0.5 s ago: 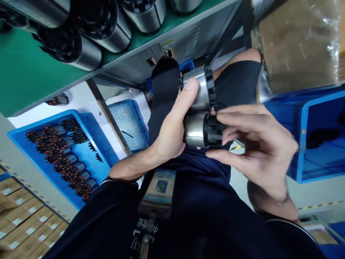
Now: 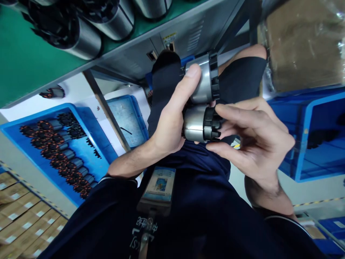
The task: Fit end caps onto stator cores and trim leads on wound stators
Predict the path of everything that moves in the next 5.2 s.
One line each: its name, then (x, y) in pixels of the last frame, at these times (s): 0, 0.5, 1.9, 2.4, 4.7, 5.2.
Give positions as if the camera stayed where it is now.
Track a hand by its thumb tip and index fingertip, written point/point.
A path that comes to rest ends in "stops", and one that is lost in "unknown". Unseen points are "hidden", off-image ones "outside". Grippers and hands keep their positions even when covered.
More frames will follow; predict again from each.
steel stator core: (195, 124) (197, 124) (94, 147) (88, 149) hidden hidden
steel stator core: hidden hidden hidden hidden (323, 28) outside
left hand: (193, 60)/(222, 85) (193, 60)/(218, 90) (93, 144)/(92, 143) (73, 150)/(77, 148) (311, 43)/(326, 27) unknown
right hand: (200, 147)/(219, 104) (204, 145)/(222, 106) (180, 155)/(168, 144) (194, 147)/(182, 132) outside unknown

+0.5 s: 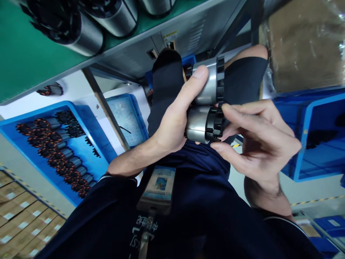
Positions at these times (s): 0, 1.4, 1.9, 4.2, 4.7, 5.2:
steel stator core: (198, 124) (92, 146) (86, 148) hidden hidden hidden
steel stator core: hidden hidden hidden (323, 29) outside (310, 83)
steel stator core: hidden hidden hidden hidden outside (287, 137)
left hand: (196, 59)/(221, 89) (92, 143)/(90, 142) (71, 149)/(75, 147) (310, 44)/(326, 29) unknown
right hand: (206, 145)/(226, 106) (181, 154)/(168, 144) (195, 147)/(183, 131) outside unknown

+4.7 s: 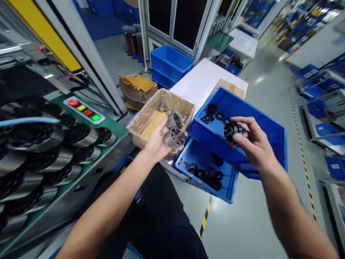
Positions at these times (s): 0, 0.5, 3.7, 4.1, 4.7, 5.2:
steel stator core: (173, 123) (99, 228) outside outside outside (89, 256)
steel stator core: (175, 138) outside outside outside outside outside
black plastic end cap: (231, 132) (111, 228) (46, 249) (43, 256) (51, 252) hidden
black plastic end cap: (239, 133) (126, 234) outside outside outside hidden
left hand: (172, 116)/(179, 120) (80, 248)/(118, 193) outside/(65, 239) outside/(65, 248) outside/(61, 249) (65, 256)/(112, 230)
right hand: (225, 135)/(226, 121) (119, 248)/(103, 223) outside outside outside outside/(112, 239)

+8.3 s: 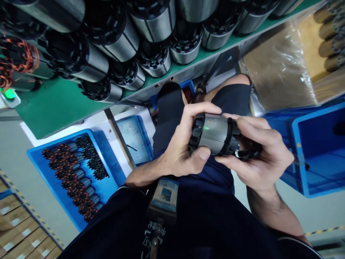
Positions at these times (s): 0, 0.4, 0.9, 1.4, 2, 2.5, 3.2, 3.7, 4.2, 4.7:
steel stator core: (214, 134) (206, 129) (172, 105) (150, 111) (162, 96) (148, 110) (154, 123) (162, 124) (91, 187) (122, 180)
steel stator core: hidden (202, 155) (197, 140) (191, 139) (187, 134) (186, 137) (178, 143) (174, 150) (107, 195) hidden
black plastic end cap: (196, 132) (192, 126) hidden hidden hidden hidden hidden hidden hidden hidden
black plastic end cap: hidden (220, 131) (185, 101) (160, 107) (168, 93) (151, 107) (159, 118) (171, 121) (99, 181) hidden
black plastic end cap: hidden (242, 140) (222, 139) (210, 141) (203, 139) (197, 141) (189, 143) (182, 147) (112, 190) hidden
left hand: (215, 139)/(223, 110) (202, 126)/(215, 108) (141, 103)/(192, 116) (107, 135)/(171, 99) (122, 102)/(176, 113) (105, 131)/(164, 112) (117, 139)/(164, 123) (135, 129)/(172, 111) (85, 194)/(95, 179) (118, 183)/(121, 175)

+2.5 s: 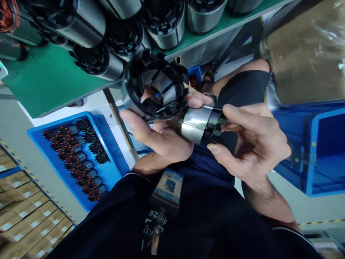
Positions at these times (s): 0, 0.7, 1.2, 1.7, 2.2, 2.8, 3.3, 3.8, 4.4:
steel stator core: (154, 88) (160, 106) (168, 109) (92, 170) (123, 166) (104, 160) hidden hidden hidden
steel stator core: (196, 124) (186, 131) (180, 139) (108, 179) hidden hidden hidden hidden hidden
black plastic end cap: (158, 85) (166, 100) (179, 106) (100, 165) hidden hidden hidden hidden hidden
black plastic end cap: (209, 130) (200, 131) (190, 136) (113, 175) hidden hidden hidden hidden hidden
left hand: (102, 110)/(173, 92) (117, 121)/(171, 107) (138, 111)/(180, 95) (85, 176)/(96, 163) (119, 168)/(122, 161) (104, 167)/(103, 160) (300, 103)/(309, 93) outside outside

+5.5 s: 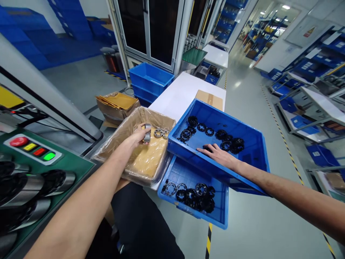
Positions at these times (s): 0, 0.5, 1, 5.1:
steel stator core: (147, 129) (127, 182) outside outside
steel stator core: (146, 137) (122, 219) outside outside
black plastic end cap: (208, 149) (238, 132) outside outside
left hand: (151, 128)/(148, 124) (113, 193)/(142, 160) outside unknown
right hand: (206, 158)/(196, 150) (239, 123)/(228, 125) outside unknown

